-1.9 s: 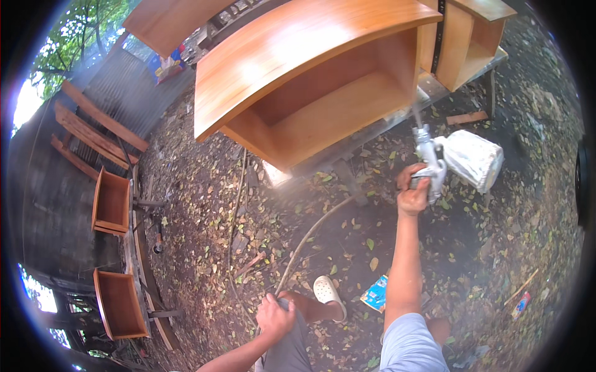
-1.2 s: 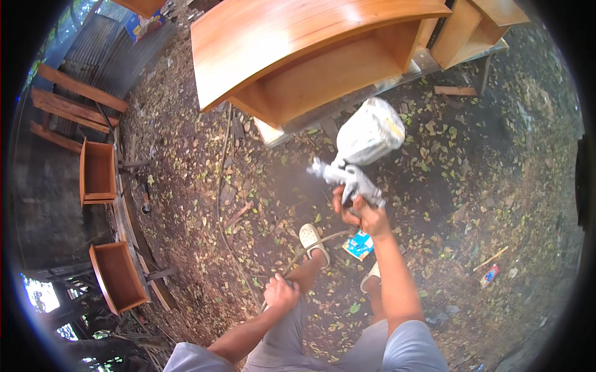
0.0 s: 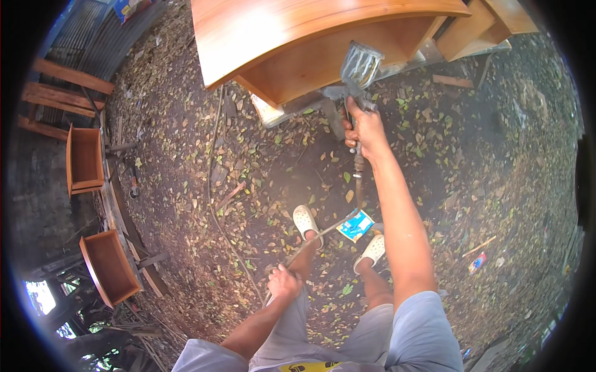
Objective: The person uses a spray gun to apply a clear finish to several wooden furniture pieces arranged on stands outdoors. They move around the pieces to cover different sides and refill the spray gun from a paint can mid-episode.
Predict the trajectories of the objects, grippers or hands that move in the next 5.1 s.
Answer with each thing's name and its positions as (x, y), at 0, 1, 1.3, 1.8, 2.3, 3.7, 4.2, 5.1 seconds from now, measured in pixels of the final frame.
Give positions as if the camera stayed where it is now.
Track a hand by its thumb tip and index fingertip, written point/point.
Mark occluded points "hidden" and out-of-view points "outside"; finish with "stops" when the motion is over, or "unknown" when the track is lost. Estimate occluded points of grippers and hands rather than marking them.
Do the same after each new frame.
spray gun with white cup: (359, 84) (451, 132) (443, 127) (493, 144) (464, 142) (103, 46) (102, 33) outside
round spray cup lid: (366, 50) (501, 137) (481, 130) (528, 151) (489, 132) (103, 26) (103, 21) outside
long air hose: (317, 237) (318, 216) (327, 211) (339, 210) (348, 238) (122, 152) (117, 93) (138, 9)
left hand: (297, 275)/(280, 270) (295, 274)/(278, 268) (293, 270)/(275, 263) (294, 271)/(279, 264) (299, 274)/(284, 270) (146, 194)/(148, 202) (133, 145)/(135, 151) (135, 45)/(134, 51)
right hand: (350, 95)/(345, 114) (429, 138)/(419, 122) (425, 128)/(412, 129) (480, 152)/(464, 144) (449, 146)/(439, 147) (100, 70)/(101, 74) (97, 50)/(99, 51) outside

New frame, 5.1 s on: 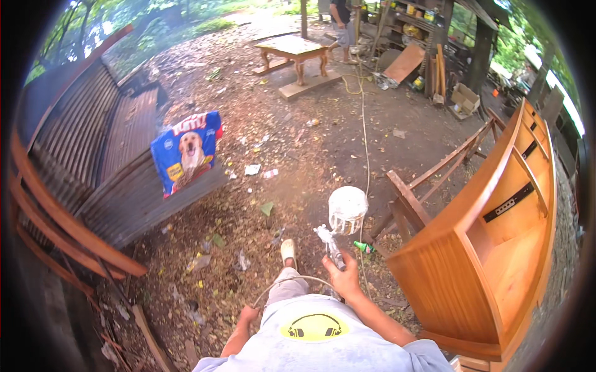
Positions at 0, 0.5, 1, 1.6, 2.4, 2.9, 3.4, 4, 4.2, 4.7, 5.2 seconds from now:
spray gun with white cup: (339, 228) (369, 150) (392, 102) (432, 89) (435, 59) (442, 53) (430, 44) (424, 43) (426, 44) (417, 41) (415, 42)
round spray cup lid: (348, 201) (392, 138) (408, 94) (444, 84) (442, 54) (449, 49) (434, 37) (431, 48) (431, 49) (424, 46) (423, 47)
long air hose: (293, 277) (285, 184) (322, 144) (364, 105) (395, 59) (399, 53) (410, 50) (417, 41) (414, 40) (412, 40) (417, 42)
left hand: (260, 307)/(254, 312) (257, 207)/(250, 210) (282, 176)/(274, 179) (343, 126)/(339, 127) (434, 65)/(433, 65) (437, 60)/(437, 59) (431, 53)/(430, 54) (427, 46)/(428, 48) (428, 47)/(429, 49) (421, 44)/(423, 47) (421, 46)/(422, 48)
right hand: (325, 257)/(328, 253) (352, 164)/(354, 163) (381, 107)/(379, 108) (426, 91)/(424, 93) (435, 56)/(436, 54) (448, 48)/(449, 46) (433, 38)/(432, 36) (431, 44)/(427, 46) (431, 44)/(427, 46) (436, 17)/(436, 19) (436, 15)/(437, 17)

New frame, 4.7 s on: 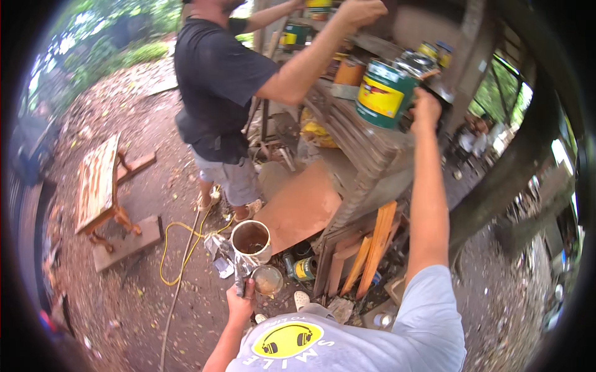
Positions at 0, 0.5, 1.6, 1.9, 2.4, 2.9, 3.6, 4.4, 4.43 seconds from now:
spray gun with white cup: (248, 251) (241, 249) (337, 177) (337, 174) (340, 170) (352, 142) (349, 152) (276, 194) (269, 196)
round spray cup lid: (267, 280) (267, 275) (334, 222) (333, 219) (336, 215) (349, 189) (347, 197) (291, 231) (286, 233)
long air hose: (174, 302) (162, 347) (281, 284) (280, 284) (283, 279) (301, 263) (302, 268) (193, 360) (191, 363)
green and yellow paint can with stir stick: (385, 93) (382, 93) (393, 98) (393, 100) (396, 98) (401, 96) (390, 105) (395, 102) (395, 102)
left hand: (251, 280)/(253, 290) (256, 277)/(259, 284) (320, 211)/(317, 223) (319, 209)/(316, 220) (321, 205)/(317, 217) (335, 181)/(331, 189) (336, 189)/(332, 200) (273, 231)/(275, 232) (269, 234)/(270, 235)
right hand: (414, 88)/(411, 95) (418, 71)/(420, 79) (430, 68)/(429, 77) (426, 73)/(430, 74) (432, 74)/(433, 69) (438, 64)/(438, 73) (425, 74)/(432, 84) (297, 204)/(277, 223) (291, 209)/(272, 227)

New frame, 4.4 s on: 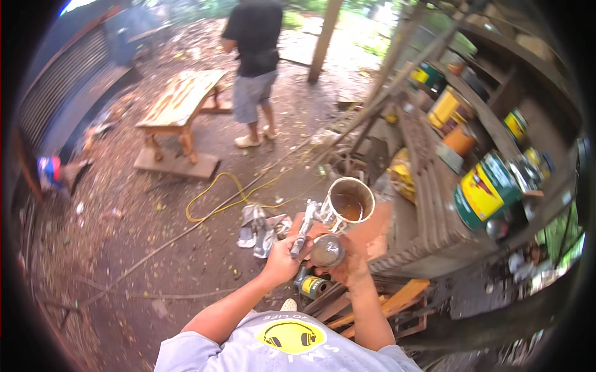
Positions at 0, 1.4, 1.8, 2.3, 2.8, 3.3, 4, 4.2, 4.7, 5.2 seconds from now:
spray gun with white cup: (333, 210) (80, 262) (83, 293) outside outside hidden hidden hidden hidden hidden
round spray cup lid: (327, 251) (60, 244) (61, 278) outside hidden hidden hidden hidden hidden hidden
long air hose: (158, 297) (100, 310) (88, 306) (143, 356) outside hidden hidden hidden hidden hidden
left hand: (312, 242)/(312, 244) (102, 269)/(108, 274) (103, 293)/(112, 298) outside outside unknown
right hand: (345, 233)/(319, 239) (61, 249)/(55, 248) (64, 283)/(59, 286) unknown

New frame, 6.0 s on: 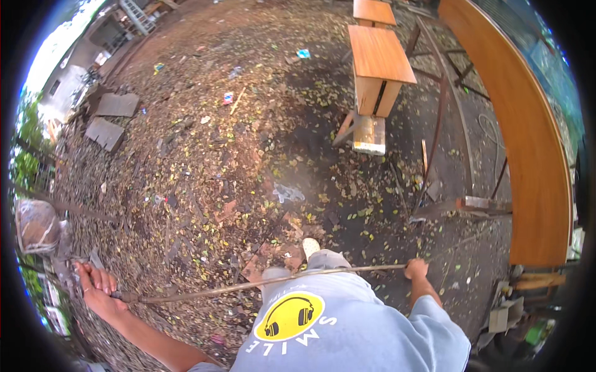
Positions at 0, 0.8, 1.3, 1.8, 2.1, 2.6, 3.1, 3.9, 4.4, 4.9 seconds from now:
spray gun with white cup: (54, 244) (141, 46) (194, 22) (228, 13) (234, 10) (241, 10) (227, 17) (295, 23) (328, 14) (347, 40)
round spray cup lid: (26, 223) (139, 27) (188, 3) outside outside outside outside (314, 10) (346, 6) (361, 40)
long air hose: (270, 281) (238, 151) (277, 93) (293, 76) (294, 71) (290, 68) (263, 68) hidden hidden (317, 41)
varnished wooden drawer: (380, 65) (380, 65) (380, 65) (380, 63) (381, 67) (380, 85) (380, 93) (385, 95) stops
left hand: (77, 262)/(90, 267) (150, 62)/(155, 68) (197, 38)/(203, 43) (231, 27)/(235, 33) (237, 24)/(241, 32) (241, 24)/(245, 31) (225, 30)/(228, 38) (282, 47)/(289, 34) (304, 34)/(311, 28) (287, 72)/(285, 72)
right hand: (409, 269)/(410, 265) (314, 270)/(316, 271) (396, 110)/(390, 111) (398, 102)/(383, 101) (400, 108)/(387, 106) (399, 140)/(385, 135) (401, 148)/(385, 147) (270, 34)/(283, 31) (313, 20)/(317, 22) (333, 37)/(331, 43)

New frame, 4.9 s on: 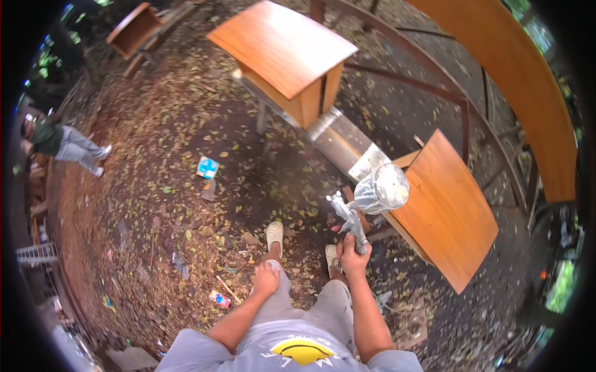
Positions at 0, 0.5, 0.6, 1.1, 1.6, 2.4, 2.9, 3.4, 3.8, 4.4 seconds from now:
spray gun with white cup: (363, 205) (351, 192) (346, 192) (357, 187) (348, 177) (367, 152) (398, 133) (367, 187) (353, 205) (329, 205)
round spray cup lid: (391, 185) (388, 175) (375, 175) (393, 174) (371, 160) (388, 140) (430, 124) (408, 170) (387, 190) (346, 200)
long air hose: (337, 270) (353, 258) (349, 257) (348, 250) (341, 244) (318, 215) (325, 186) (315, 215) (352, 258) (375, 244)
left hand: (277, 271)/(267, 266) (276, 276)/(254, 265) (275, 276)/(254, 265) (271, 276)/(252, 266) (270, 277)/(251, 267) (269, 274)/(251, 265) (268, 271)/(250, 263) (269, 272)/(250, 264) (258, 249)/(241, 242) (202, 168)/(205, 173)
right hand: (347, 233)/(339, 230) (334, 210)/(327, 211) (333, 205)/(323, 212) (347, 203)/(328, 206) (338, 185)/(331, 191) (360, 157)/(353, 164) (387, 140)/(378, 140) (351, 208)/(350, 197) (322, 232)/(322, 227) (296, 216)/(322, 206)

